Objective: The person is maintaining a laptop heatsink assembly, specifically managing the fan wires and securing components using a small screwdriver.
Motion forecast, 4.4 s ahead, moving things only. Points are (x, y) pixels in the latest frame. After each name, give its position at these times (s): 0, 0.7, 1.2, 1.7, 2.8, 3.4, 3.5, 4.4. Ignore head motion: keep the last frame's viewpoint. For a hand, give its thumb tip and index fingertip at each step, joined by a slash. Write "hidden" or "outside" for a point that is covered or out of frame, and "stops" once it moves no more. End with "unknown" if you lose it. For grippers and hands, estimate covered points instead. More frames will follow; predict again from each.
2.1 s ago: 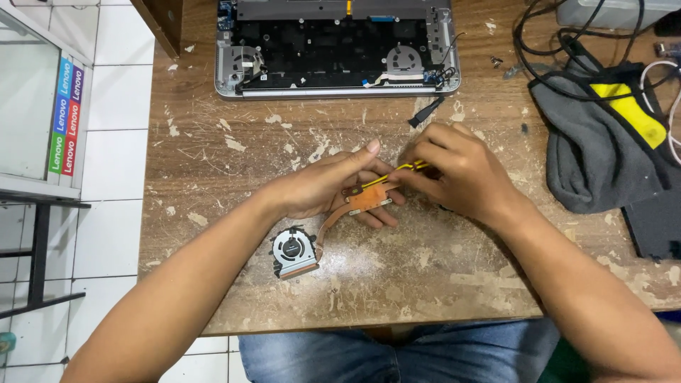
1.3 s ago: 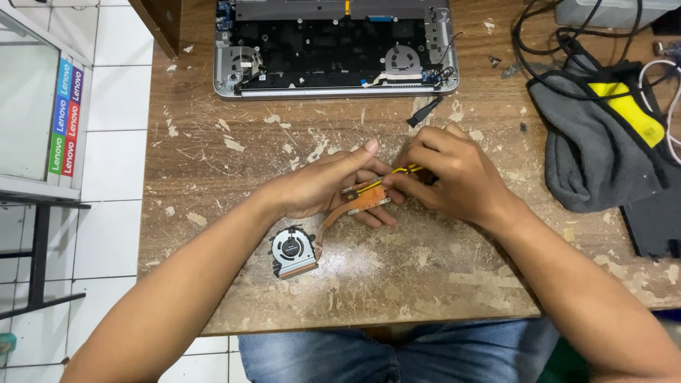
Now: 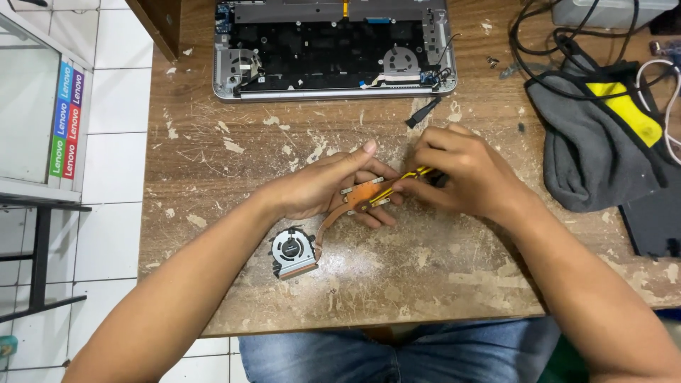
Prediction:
small yellow-handled brush tool: (405, 178) (421, 170) (423, 171) (420, 155) (427, 165) (429, 165) (428, 166) (471, 151)
left hand: (370, 138)/(397, 181) (369, 139)/(397, 183) (366, 142)/(393, 185) (369, 141)/(397, 181) (370, 142)/(397, 183) (371, 143)/(400, 183) (370, 146)/(399, 185) (374, 156)/(401, 183)
right hand: (398, 188)/(412, 178) (417, 175)/(429, 169) (415, 181)/(425, 173) (410, 160)/(425, 153) (421, 167)/(434, 161) (419, 167)/(432, 163) (418, 165)/(432, 161) (460, 161)/(470, 153)

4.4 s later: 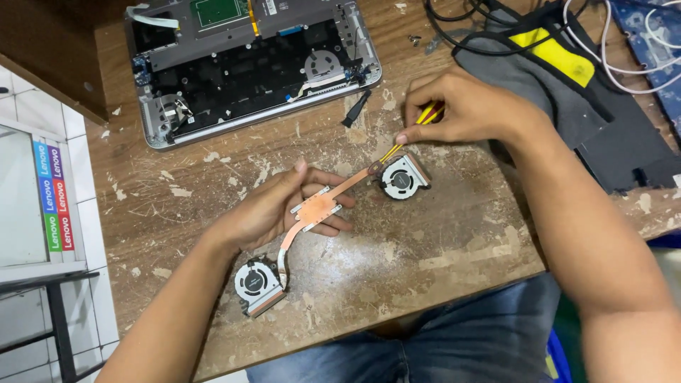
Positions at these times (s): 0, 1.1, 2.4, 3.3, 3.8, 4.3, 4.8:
small yellow-handled brush tool: (409, 133) (408, 133) (420, 124) (414, 126) (375, 157) (371, 150) (370, 146)
right hand: (400, 145)/(409, 135) (398, 142)/(410, 132) (406, 129)/(425, 122) (411, 148)/(409, 128) (383, 177)/(373, 178) (380, 174)/(383, 176) (379, 169)/(386, 174)

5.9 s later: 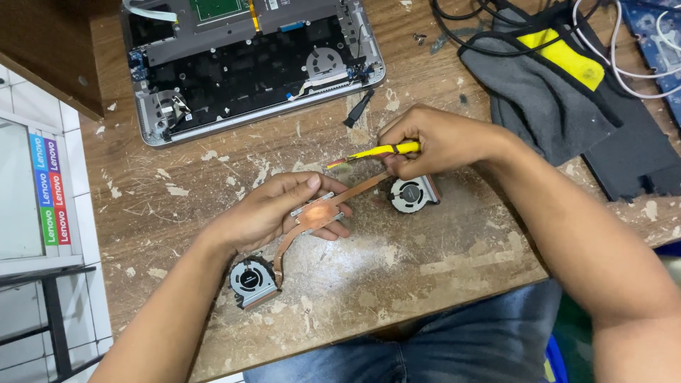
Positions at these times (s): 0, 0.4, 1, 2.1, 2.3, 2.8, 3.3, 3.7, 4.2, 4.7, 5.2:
copper heatsink assembly with two fans: (316, 214) (315, 214) (316, 212) (309, 219) (307, 220) (305, 221) (305, 220) (303, 221) (304, 219) (306, 220) (309, 218)
small yellow-handled brush tool: (373, 152) (372, 150) (372, 149) (375, 145) (375, 143) (382, 141) (386, 141) (383, 141) (380, 139) (379, 128) (376, 110)
left hand: (315, 178)/(351, 193) (317, 177)/(351, 194) (317, 178)/(349, 194) (312, 179)/(342, 203) (314, 179)/(343, 204) (315, 180)/(344, 205) (315, 181)/(344, 207) (317, 182)/(345, 207) (318, 186)/(344, 202) (318, 192)/(346, 198) (318, 190)/(342, 191)
right hand: (396, 175)/(398, 177) (399, 171)/(398, 177) (397, 168)/(395, 175) (390, 166)/(400, 173) (390, 167)/(403, 174) (393, 163)/(408, 171) (406, 166)/(410, 169) (403, 167)/(408, 170) (397, 164)/(405, 169) (390, 157)/(398, 160) (382, 138)/(381, 134)

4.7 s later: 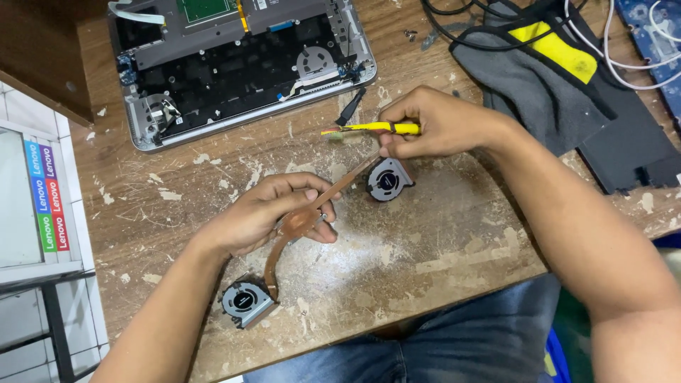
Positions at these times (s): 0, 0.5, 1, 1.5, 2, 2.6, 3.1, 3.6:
copper heatsink assembly with two fans: (300, 221) (304, 218) (278, 208) (271, 203) (280, 195) (281, 187) (278, 191) (267, 196)
small yellow-handled brush tool: (371, 127) (368, 108) (340, 122) (318, 178) (305, 200) (306, 208) (309, 192) (304, 205)
left hand: (311, 193)/(340, 198) (312, 191)/(336, 191) (284, 180)/(306, 181) (275, 176)/(303, 180) (276, 175)/(308, 163) (271, 162)/(297, 146) (274, 168)/(298, 160) (267, 164)/(289, 178)
right hand: (383, 156)/(392, 158) (375, 136)/(374, 132) (342, 143)/(340, 116) (330, 180)/(323, 165) (316, 202)/(311, 188) (315, 216)/(311, 206) (319, 198)/(314, 190) (314, 214)/(288, 198)

